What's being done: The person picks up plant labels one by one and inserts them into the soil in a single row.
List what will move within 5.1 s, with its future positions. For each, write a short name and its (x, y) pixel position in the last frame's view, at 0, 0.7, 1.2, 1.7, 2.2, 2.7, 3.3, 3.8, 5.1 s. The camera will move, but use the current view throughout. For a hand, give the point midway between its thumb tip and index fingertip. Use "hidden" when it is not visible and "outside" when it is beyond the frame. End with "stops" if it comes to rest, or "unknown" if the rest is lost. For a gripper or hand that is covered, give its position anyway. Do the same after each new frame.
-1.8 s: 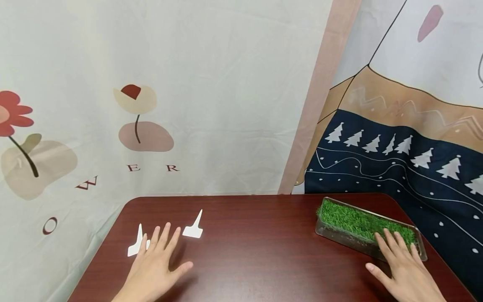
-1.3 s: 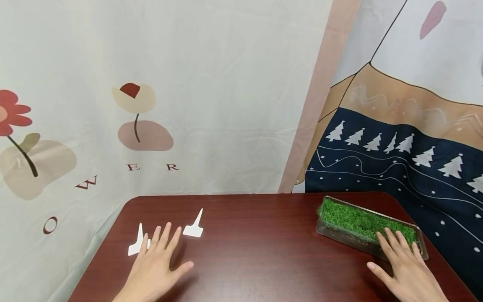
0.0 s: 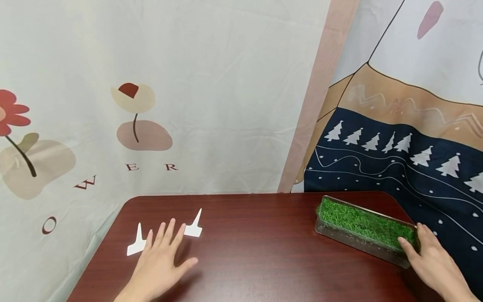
metal tray of green grass: (368, 229) (367, 229) (365, 231) (355, 234) (345, 236) (336, 235) (325, 235) (314, 237) (295, 243)
left hand: (184, 242) (194, 234) (212, 226) (226, 227) (242, 223) (256, 220) (265, 223) (261, 230) (237, 239)
right hand: (408, 232) (418, 251) (418, 248) (404, 248) (391, 246) (378, 243) (365, 241) (354, 241) (334, 245)

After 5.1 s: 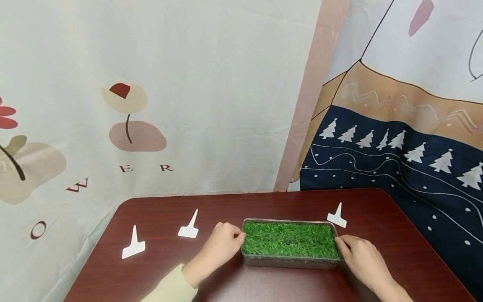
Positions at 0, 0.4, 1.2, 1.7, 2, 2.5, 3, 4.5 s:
metal tray of green grass: (291, 242) (285, 244) (276, 250) (270, 254) stops
left hand: (233, 239) (227, 244) (215, 253) (209, 258) stops
right hand: (330, 243) (324, 244) (315, 247) (311, 251) (309, 252) (317, 229) (325, 219) (335, 215)

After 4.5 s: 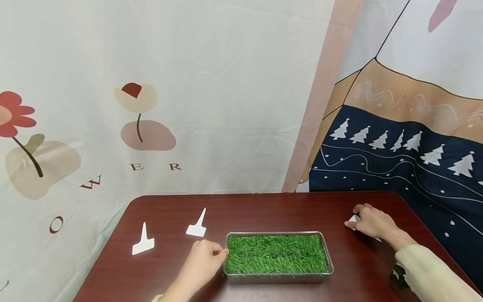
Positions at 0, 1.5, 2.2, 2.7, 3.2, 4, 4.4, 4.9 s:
white T-shaped plant label: (356, 221) (355, 213) (349, 207) (339, 213) (332, 221) (319, 234) (315, 239) (311, 243)
right hand: (346, 218) (352, 208) (352, 205) (344, 213) (337, 221) (325, 232) (319, 236) (315, 240)

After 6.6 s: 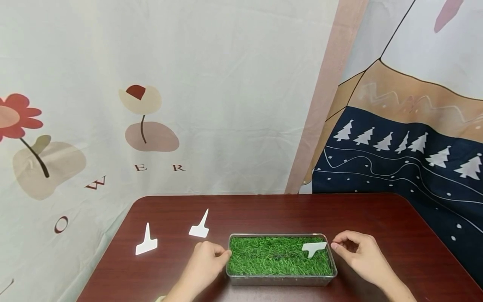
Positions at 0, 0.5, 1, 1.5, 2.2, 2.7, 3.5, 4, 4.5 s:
left hand: (219, 261) (219, 261) (208, 240) (170, 227) (146, 242) (144, 242) (140, 239) (140, 243) (138, 235)
right hand: (326, 246) (324, 256) stops

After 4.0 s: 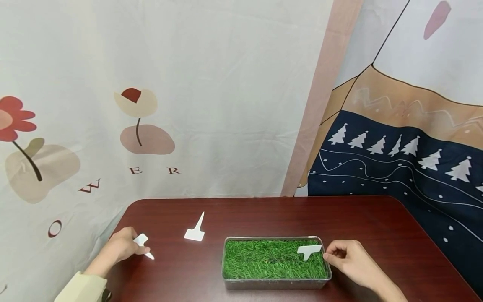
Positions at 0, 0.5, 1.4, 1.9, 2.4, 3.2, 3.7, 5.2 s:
white T-shaped plant label: (142, 243) (142, 240) (156, 220) (178, 214) (195, 217) (228, 224) (244, 234) (270, 250)
left hand: (134, 246) (133, 239) (146, 213) (168, 214) (183, 218) (215, 228) (233, 235) (261, 248)

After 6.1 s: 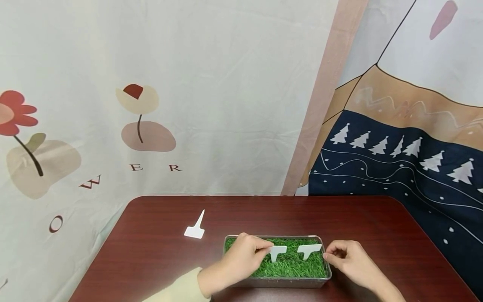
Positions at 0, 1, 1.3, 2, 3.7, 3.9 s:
white T-shaped plant label: (195, 228) (195, 228) (196, 228) (196, 228) (186, 240) (187, 240)
left hand: (267, 249) (236, 227) (211, 219) (193, 229) (179, 237) (179, 237)

